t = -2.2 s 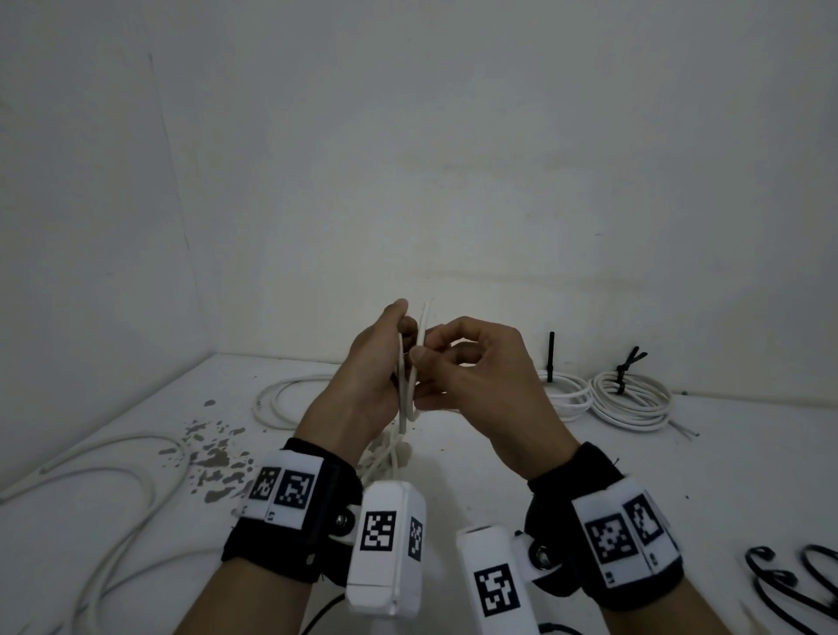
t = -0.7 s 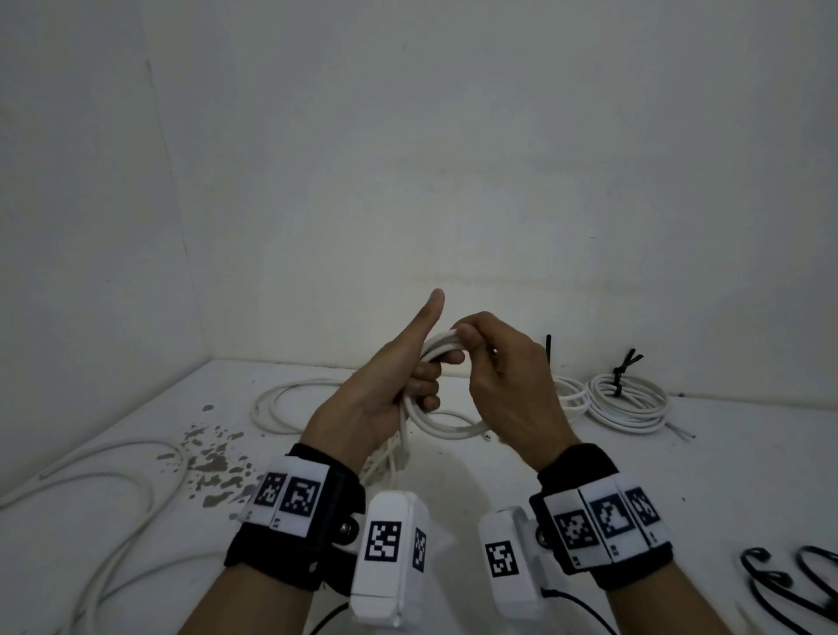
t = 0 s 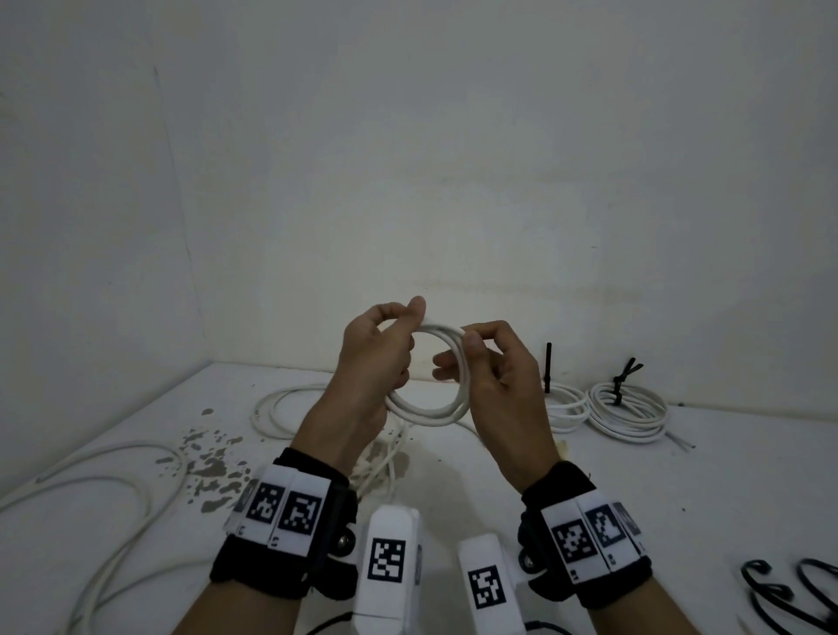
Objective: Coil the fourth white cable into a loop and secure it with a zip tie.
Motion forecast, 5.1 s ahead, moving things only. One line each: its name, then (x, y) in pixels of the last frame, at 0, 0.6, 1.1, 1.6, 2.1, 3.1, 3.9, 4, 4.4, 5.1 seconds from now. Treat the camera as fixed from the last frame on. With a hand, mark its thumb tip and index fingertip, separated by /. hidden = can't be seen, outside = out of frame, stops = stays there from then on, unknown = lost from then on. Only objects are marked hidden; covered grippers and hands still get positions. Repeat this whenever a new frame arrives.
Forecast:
white cable: (429, 374) (434, 391) (453, 389) (470, 391) (444, 369) (445, 367) (455, 378) (450, 377) (442, 373) (463, 361)
left hand: (419, 301)/(410, 318) (432, 291)/(440, 348) (443, 303)/(431, 361) (463, 318)/(432, 364) (412, 301)/(406, 347) (437, 302)/(414, 351) (438, 307)/(406, 356) (433, 306)/(405, 354) (425, 297)/(400, 347) (420, 320)/(446, 335)
right hand: (471, 331)/(456, 341) (445, 352)/(446, 376) (496, 311)/(479, 358) (505, 299)/(497, 366) (473, 371)/(452, 353) (490, 338)/(482, 323) (487, 350)/(474, 350) (483, 359)/(469, 355) (480, 344)/(461, 357) (481, 366)/(482, 358)

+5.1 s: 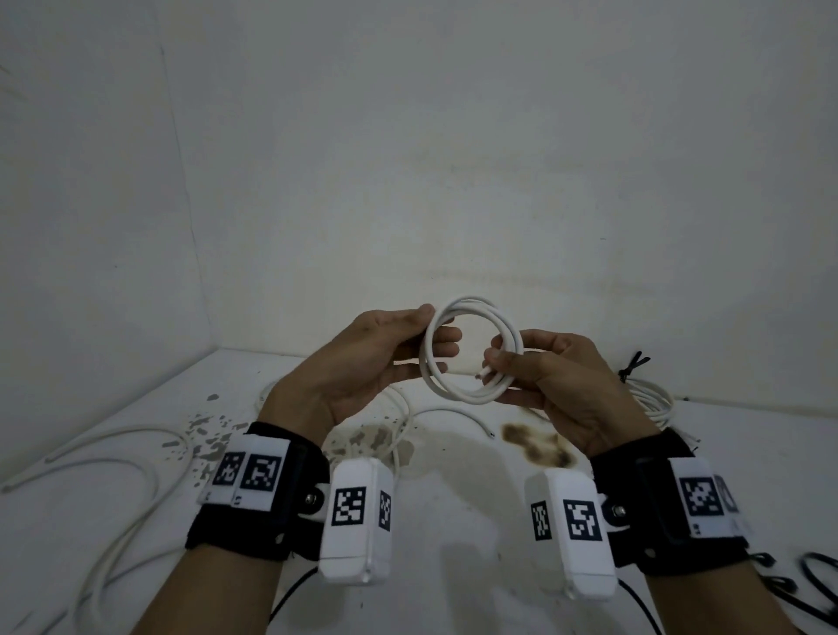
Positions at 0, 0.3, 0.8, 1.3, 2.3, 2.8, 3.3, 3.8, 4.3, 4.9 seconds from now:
white cable: (471, 350) (481, 347) (472, 352) (476, 350) (468, 369) (456, 372) (457, 372) (455, 378) (471, 411) (634, 472)
left hand: (429, 308)/(455, 324) (420, 307)/(448, 324) (426, 300)/(443, 312) (450, 290)/(457, 309) (433, 324)/(454, 312) (444, 311)/(424, 349) (432, 310)/(424, 352) (430, 319)/(440, 365) (447, 356)/(466, 392) (635, 401)/(584, 439)
right hand: (489, 355)/(490, 347) (494, 346)/(502, 339) (491, 358)/(495, 350) (492, 358)/(480, 346) (502, 359)/(494, 356) (486, 357)/(485, 350) (492, 356)/(493, 348) (490, 370)/(482, 354) (509, 399)/(503, 376) (754, 497)/(754, 513)

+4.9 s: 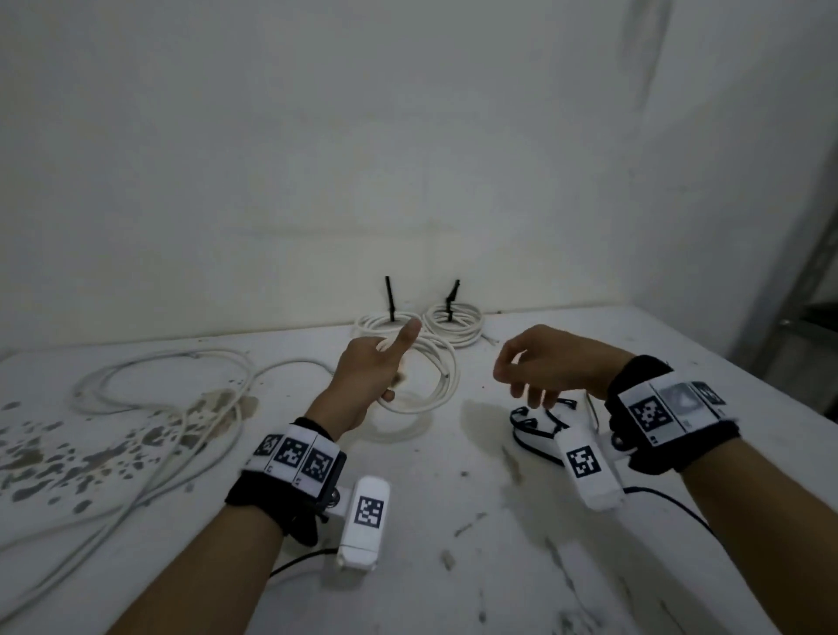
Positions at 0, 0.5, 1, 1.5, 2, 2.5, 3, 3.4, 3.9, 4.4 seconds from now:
white cable: (422, 373) (472, 382) (463, 374) (411, 380) (372, 397) (374, 404) (366, 403) (360, 397) (346, 398) (337, 384)
black zip tie: (540, 433) (537, 448) (558, 409) (419, 330) (374, 347) (379, 356) (372, 346) (377, 332) (371, 343) (351, 345)
left hand: (417, 319)/(385, 357) (454, 320)/(454, 366) (439, 318)/(448, 355) (392, 322)/(403, 360) (349, 341)/(364, 369) (371, 345)/(384, 352) (361, 341)/(375, 343) (366, 338)/(378, 334) (362, 339)/(377, 348) (350, 308)/(369, 321)
right hand: (499, 371)/(501, 381) (513, 419)/(522, 413) (509, 346)/(516, 363) (419, 334)/(422, 344) (368, 368)/(376, 371) (378, 362)/(379, 374) (368, 349)/(369, 364) (385, 323)/(377, 321) (373, 333)/(366, 332) (351, 311)/(359, 315)

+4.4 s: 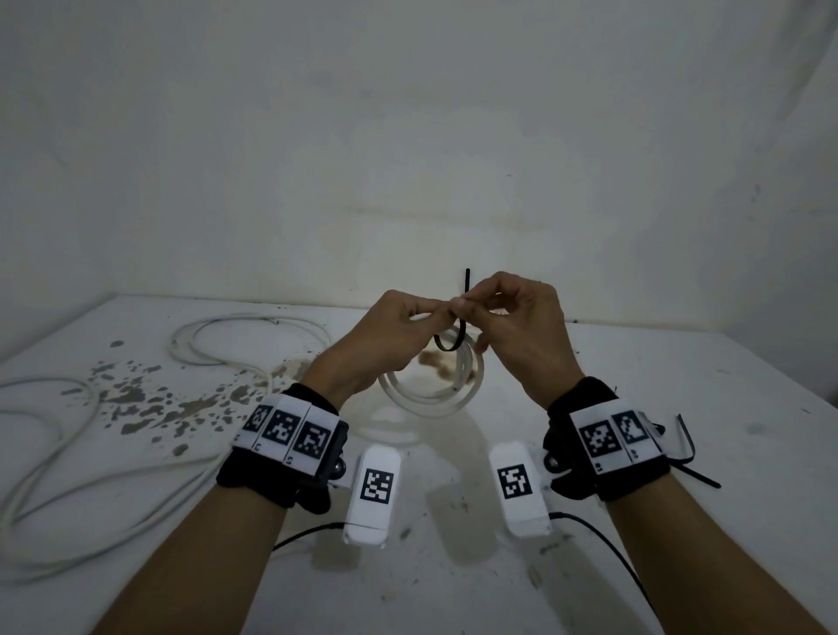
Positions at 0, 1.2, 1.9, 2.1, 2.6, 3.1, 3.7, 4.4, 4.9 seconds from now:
white cable: (432, 373) (410, 346) (401, 338) (396, 312) (399, 283) (410, 277) stops
black zip tie: (452, 335) (441, 313) (424, 303) (418, 286) (397, 240) (411, 227) (402, 238) (412, 243) (415, 238)
left hand: (456, 298)/(471, 314) (423, 279)/(431, 294) (408, 263)/(426, 289) (370, 238)/(398, 261) (357, 234)/(387, 257) (374, 254)/(398, 245) (371, 257)/(393, 248) (376, 253)/(393, 261) (369, 240)/(388, 258)
right hand: (456, 300)/(464, 305) (453, 308)/(432, 334) (424, 303)/(423, 313) (454, 268)/(428, 299) (441, 253)/(425, 310) (449, 248)/(428, 282) (443, 252)/(426, 238) (458, 248)/(445, 227) (460, 252)/(440, 231)

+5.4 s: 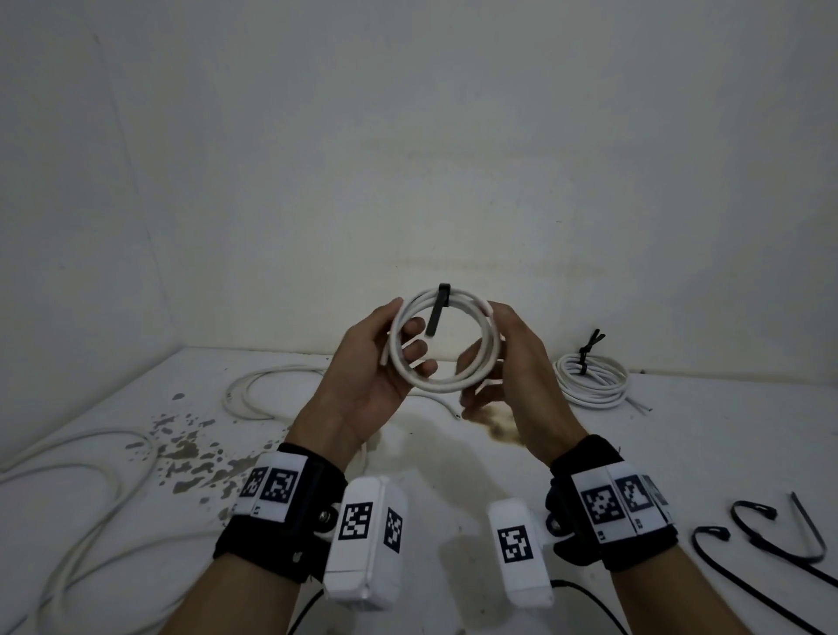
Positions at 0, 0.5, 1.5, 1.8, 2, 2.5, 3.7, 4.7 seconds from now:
white cable: (444, 340) (442, 360) (432, 369) (439, 374) (447, 370) (442, 368) (428, 360) (423, 359)
black zip tie: (440, 304) (451, 336) (444, 352) (451, 358) (465, 353) (448, 348) (455, 331) (459, 324)
left hand: (403, 301)/(420, 313) (414, 304)/(407, 329) (429, 319)/(421, 330) (444, 321)/(436, 332) (441, 305)/(419, 336) (418, 307)/(431, 318) (431, 299)/(440, 310) (422, 306)/(427, 311)
right hand: (493, 308)/(456, 317) (486, 320)/(471, 340) (493, 330)/(473, 350) (484, 336)/(463, 347) (487, 321)/(487, 343) (484, 325)/(501, 349) (456, 326)/(443, 332) (458, 333)/(465, 339)

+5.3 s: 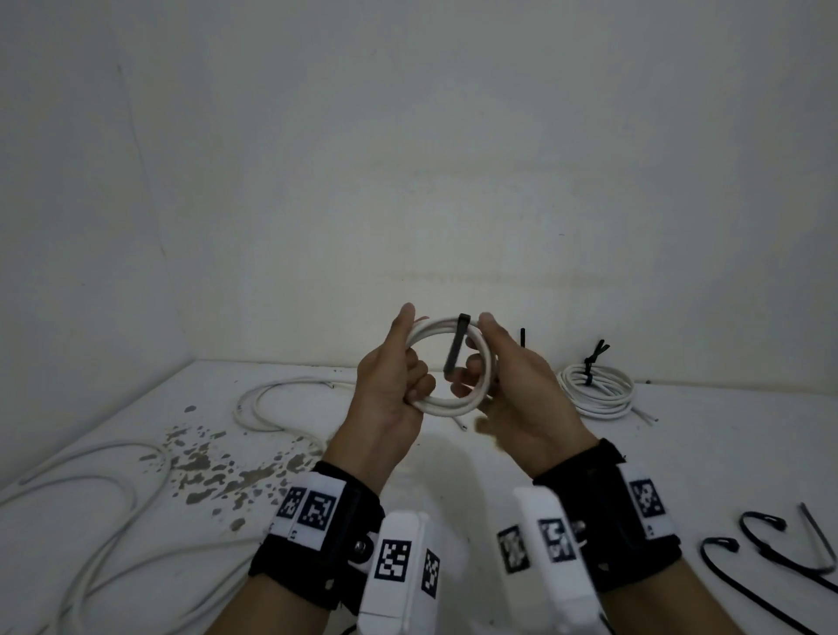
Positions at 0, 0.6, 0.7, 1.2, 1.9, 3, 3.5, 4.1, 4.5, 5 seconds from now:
white cable: (448, 367) (457, 380) (449, 387) (447, 410) (500, 429) (485, 427) (489, 424) (475, 438) (452, 423) (445, 422)
black zip tie: (458, 338) (462, 330) (453, 337) (467, 363) (508, 377) (494, 375) (510, 376) (484, 376) (471, 374) (465, 401)
left hand: (415, 308)/(417, 332) (432, 333)/(419, 360) (425, 339)/(410, 365) (418, 357)/(422, 386) (468, 371)/(481, 399) (471, 369)/(459, 401) (456, 390)/(457, 401) (471, 367)/(465, 410) (452, 351)/(446, 395) (447, 349)/(439, 398)
right hand: (482, 311)/(465, 341) (499, 330)/(485, 357) (490, 339)/(484, 363) (473, 392)/(470, 398) (527, 403)/(518, 407) (533, 376)/(516, 382) (547, 389)/(528, 385) (517, 382)/(505, 391) (485, 344)/(471, 391) (462, 399)/(448, 399)

